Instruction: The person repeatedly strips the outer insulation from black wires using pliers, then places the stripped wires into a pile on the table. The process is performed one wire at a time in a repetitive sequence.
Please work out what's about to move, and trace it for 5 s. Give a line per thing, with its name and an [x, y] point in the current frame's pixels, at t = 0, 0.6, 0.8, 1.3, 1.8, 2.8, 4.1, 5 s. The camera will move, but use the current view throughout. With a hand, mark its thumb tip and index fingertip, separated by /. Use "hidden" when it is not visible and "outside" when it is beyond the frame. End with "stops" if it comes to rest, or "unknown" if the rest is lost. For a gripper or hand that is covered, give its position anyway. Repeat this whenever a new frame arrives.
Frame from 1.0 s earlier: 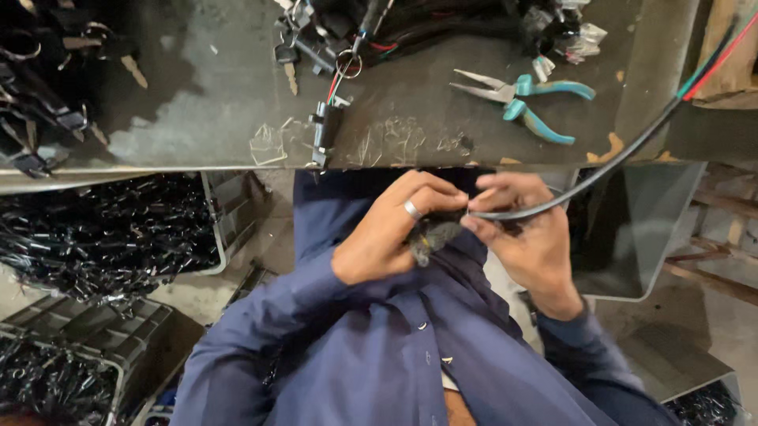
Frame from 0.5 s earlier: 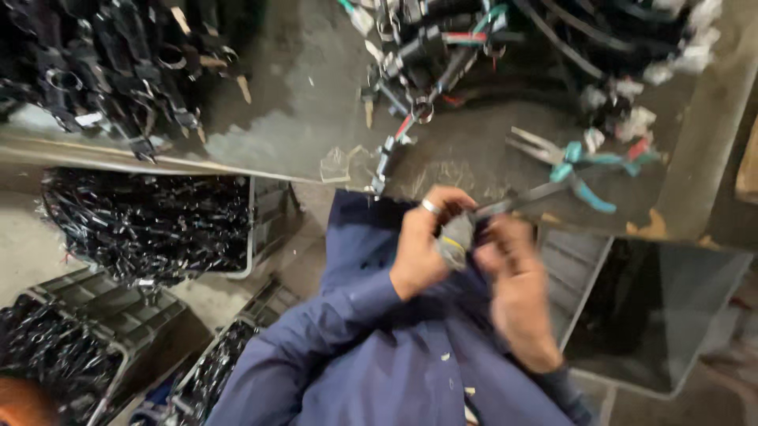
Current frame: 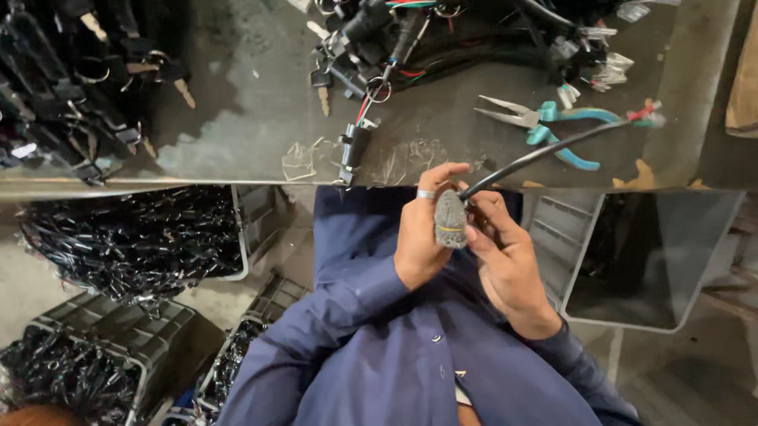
teal-handled needle-nose pliers: [540, 124] [540, 124] [540, 124] [540, 124] [540, 124] [503, 244] [464, 233] [459, 237]
black sleeved wire with ignition switch: [523, 161] [528, 180] [529, 182] [535, 183] [575, 226] [555, 229] [504, 150] [505, 163]
left hand: [472, 210]/[458, 164] [474, 220]/[456, 183] [469, 217]/[459, 188] [465, 218]/[459, 180] [492, 244]/[482, 203] [463, 251]/[480, 211] [413, 208]/[412, 194] [418, 238]/[423, 194]
right hand: [469, 231]/[467, 196] [479, 242]/[478, 205] [467, 246]/[470, 205] [461, 253]/[468, 209] [489, 243]/[486, 224] [500, 230]/[500, 210] [470, 239]/[477, 222] [460, 246]/[452, 216]

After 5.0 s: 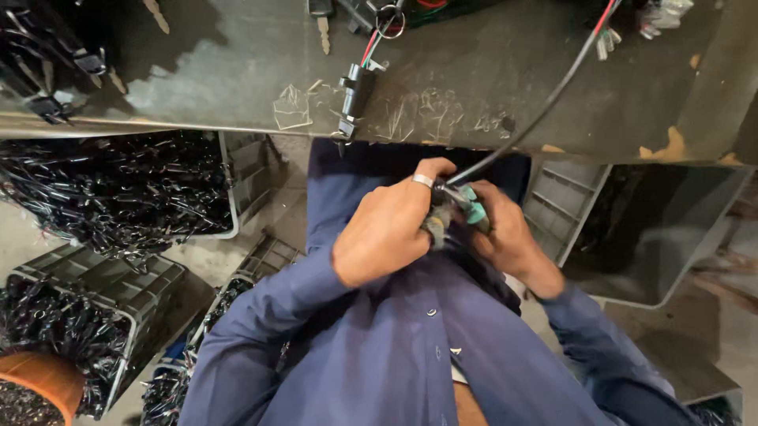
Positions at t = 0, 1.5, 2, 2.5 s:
teal-handled needle-nose pliers: [470, 207] [658, 42] stops
black sleeved wire with ignition switch: hidden hidden [535, 176] [552, 228]
right hand: [468, 219]/[461, 186] [576, 131]/[591, 106] [615, 171]/[560, 171] outside

